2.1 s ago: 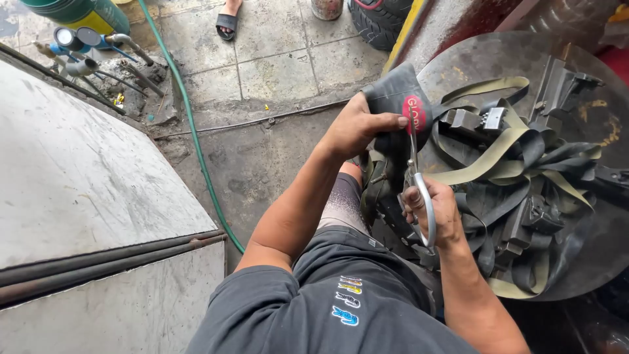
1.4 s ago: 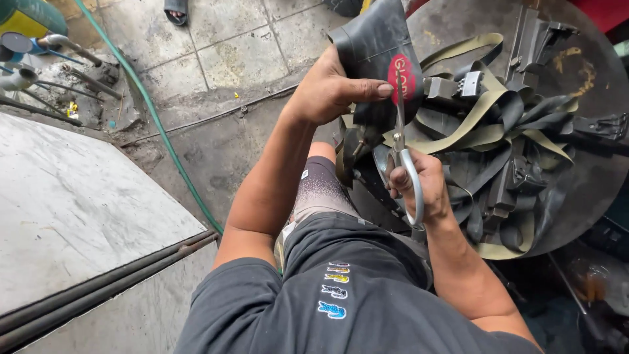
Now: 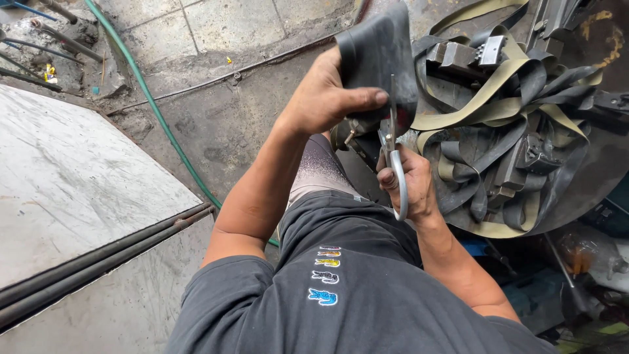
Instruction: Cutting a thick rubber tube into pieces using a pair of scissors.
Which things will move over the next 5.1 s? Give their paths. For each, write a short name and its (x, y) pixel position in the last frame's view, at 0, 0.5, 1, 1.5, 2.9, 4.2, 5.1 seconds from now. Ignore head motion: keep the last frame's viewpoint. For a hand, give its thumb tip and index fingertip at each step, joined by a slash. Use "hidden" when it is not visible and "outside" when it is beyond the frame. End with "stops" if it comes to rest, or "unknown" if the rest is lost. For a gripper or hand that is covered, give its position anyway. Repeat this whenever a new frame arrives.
large metal scissors: (391, 146) (392, 144) (389, 142) (390, 140) (413, 108) (411, 87) (392, 91)
black rubber inner tube: (376, 64) (377, 76) (372, 86) (371, 66) (396, 28) (396, 15) (373, 19)
left hand: (385, 99)/(385, 41) (386, 115)/(392, 71) (364, 76)/(370, 64) (380, 100)/(383, 51) (403, 46)/(403, 9) (408, 56)/(399, 33) (380, 63)/(381, 20)
right hand: (383, 170)/(380, 171) (384, 167)/(381, 174) (384, 166)/(381, 177) (386, 165)/(382, 178) (408, 138)/(400, 147) (402, 115)/(392, 128) (385, 118)/(380, 134)

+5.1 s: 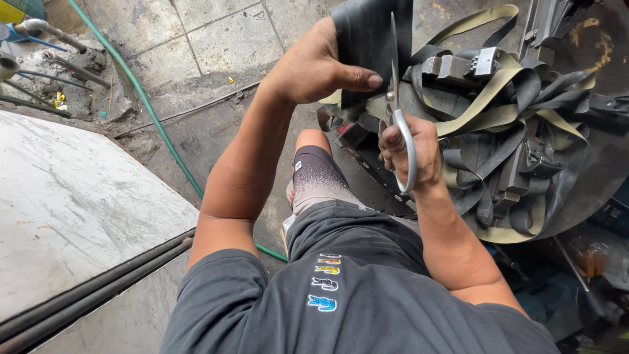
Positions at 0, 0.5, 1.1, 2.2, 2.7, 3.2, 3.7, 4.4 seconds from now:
large metal scissors: (394, 106) (385, 114) (379, 111) (372, 110) (379, 106) (376, 114) (386, 110) (383, 112)
black rubber inner tube: (372, 41) (365, 45) (354, 50) (344, 41) (359, 52) (355, 44) (367, 57) (366, 51)
left hand: (381, 81)/(380, 42) (373, 64)/(367, 31) (357, 36)/(350, 20) (356, 52)/(347, 28) (366, 92)/(371, 34) (361, 57)/(350, 29) (375, 84)/(375, 44) (372, 66)/(365, 34)
right hand: (389, 132)/(384, 147) (376, 135)/(376, 147) (371, 135)/(375, 150) (363, 135)/(371, 150) (368, 129)/(368, 139) (366, 139)/(375, 152) (378, 133)/(374, 148) (378, 135)/(378, 152)

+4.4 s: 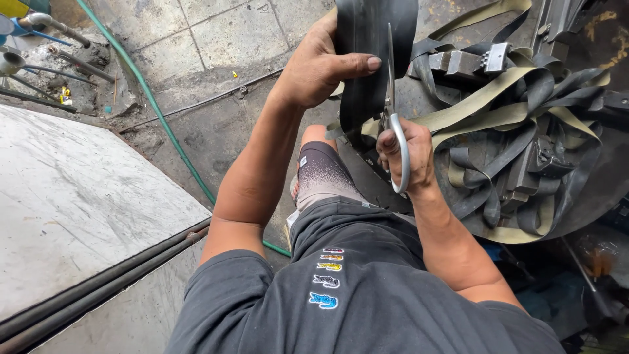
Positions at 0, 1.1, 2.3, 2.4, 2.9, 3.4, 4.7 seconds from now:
large metal scissors: (390, 110) (389, 108) (394, 96) (389, 95) (393, 95) (389, 95) (399, 89)
black rubber inner tube: (374, 47) (371, 45) (373, 44) (369, 40) (372, 28) (372, 40) (380, 23)
left hand: (380, 62)/(373, 29) (377, 71)/(379, 26) (377, 22)/(371, 22) (370, 5)/(364, 10) (380, 32)/(378, 12) (379, 12)/(345, 29) (389, 26)/(342, 38)
right hand: (385, 134)/(384, 151) (374, 130)/(381, 143) (386, 123)/(383, 137) (383, 122)/(381, 138) (385, 127)/(382, 138) (380, 122)/(380, 138) (392, 119)/(389, 134)

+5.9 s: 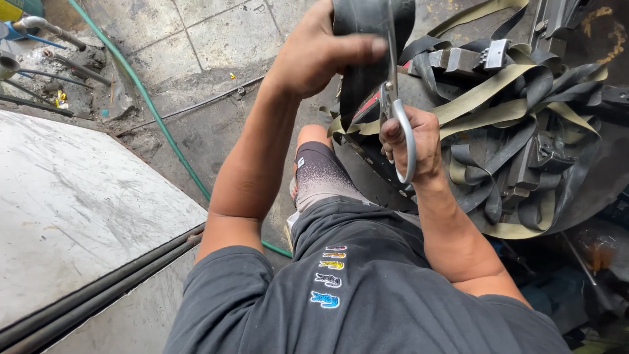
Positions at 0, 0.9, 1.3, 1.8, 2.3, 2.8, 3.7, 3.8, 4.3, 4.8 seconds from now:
large metal scissors: (394, 95) (378, 104) (375, 109) (382, 99) (375, 102) (374, 99) (371, 99) stops
black rubber inner tube: (371, 34) (356, 45) (353, 43) (363, 48) (356, 40) (351, 39) (344, 36) (338, 39) (339, 28) (340, 42)
left hand: (385, 49)/(360, 41) (369, 77)/(367, 22) (364, 65)/(359, 22) (369, 81)/(371, 23) (363, 54)/(357, 22) (359, 64)/(362, 27) (350, 46)/(352, 31) (333, 16)/(324, 4) (350, 39)/(332, 27) (338, 14)/(331, 17)
right hand: (389, 126)/(386, 140) (375, 133)/(374, 147) (367, 135)/(367, 146) (376, 123)/(375, 138) (369, 126)/(370, 142) (368, 126)/(371, 140) (364, 126)/(375, 142) (357, 125)/(379, 141) (364, 126)/(372, 137) (359, 125)/(371, 141)

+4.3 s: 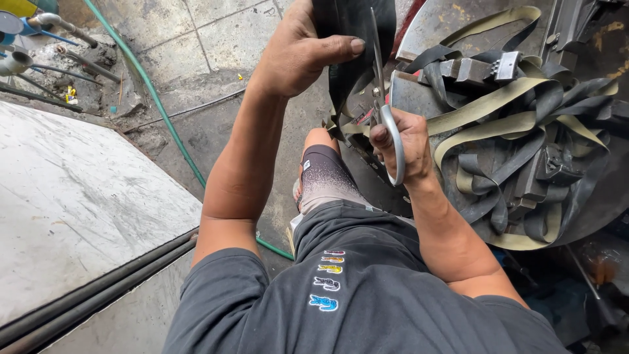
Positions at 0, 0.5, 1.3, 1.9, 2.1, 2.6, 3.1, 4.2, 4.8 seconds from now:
large metal scissors: (381, 102) (378, 104) (372, 103) (368, 109) (371, 105) (364, 105) (362, 105) (364, 114) (359, 142)
black rubber inner tube: (355, 33) (355, 47) (349, 44) (341, 45) (344, 50) (337, 46) (335, 56) (324, 40) (331, 86)
left hand: (365, 44)/(347, 32) (354, 19)/(347, 22) (350, 42)/(354, 26) (352, 62)/(349, 21) (358, 73)/(360, 35) (346, 55)/(348, 17) (345, 78)/(346, 48) (332, 52)/(315, 4) (316, 47)/(344, 69)
right hand: (375, 131)/(382, 142) (371, 129)/(381, 145) (368, 129)/(368, 143) (362, 135)/(368, 148) (367, 133)/(370, 146) (362, 133)/(359, 144) (358, 133)/(361, 147) (358, 147)/(367, 151) (349, 167)/(368, 168)

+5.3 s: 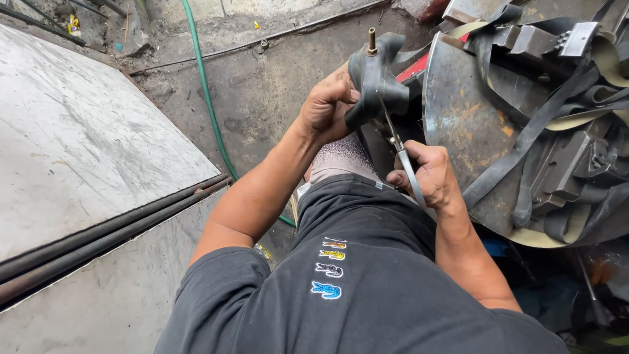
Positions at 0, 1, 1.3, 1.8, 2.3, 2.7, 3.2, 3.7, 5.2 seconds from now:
large metal scissors: (398, 146) (428, 127) (426, 129) (412, 123) (407, 122) (403, 133) (401, 127) (408, 121) (409, 115)
black rubber inner tube: (376, 81) (409, 53) (403, 48) (394, 50) (388, 67) (385, 51) (383, 44) (391, 42) (387, 48)
left hand: (358, 101)/(388, 50) (419, 76)/(424, 3) (411, 76)/(423, 12) (394, 92)/(406, 37) (330, 21)/(405, 26) (379, 56)/(384, 0) (378, 52)/outside (390, 59)/(399, 8) (401, 72)/(409, 20)
right hand: (386, 175)/(412, 174) (419, 162)/(411, 157) (426, 165)/(411, 168) (411, 159)/(401, 167) (397, 153)/(405, 162) (394, 164)/(400, 167) (401, 162)/(397, 167) (408, 158)/(399, 163) (410, 151)/(399, 153)

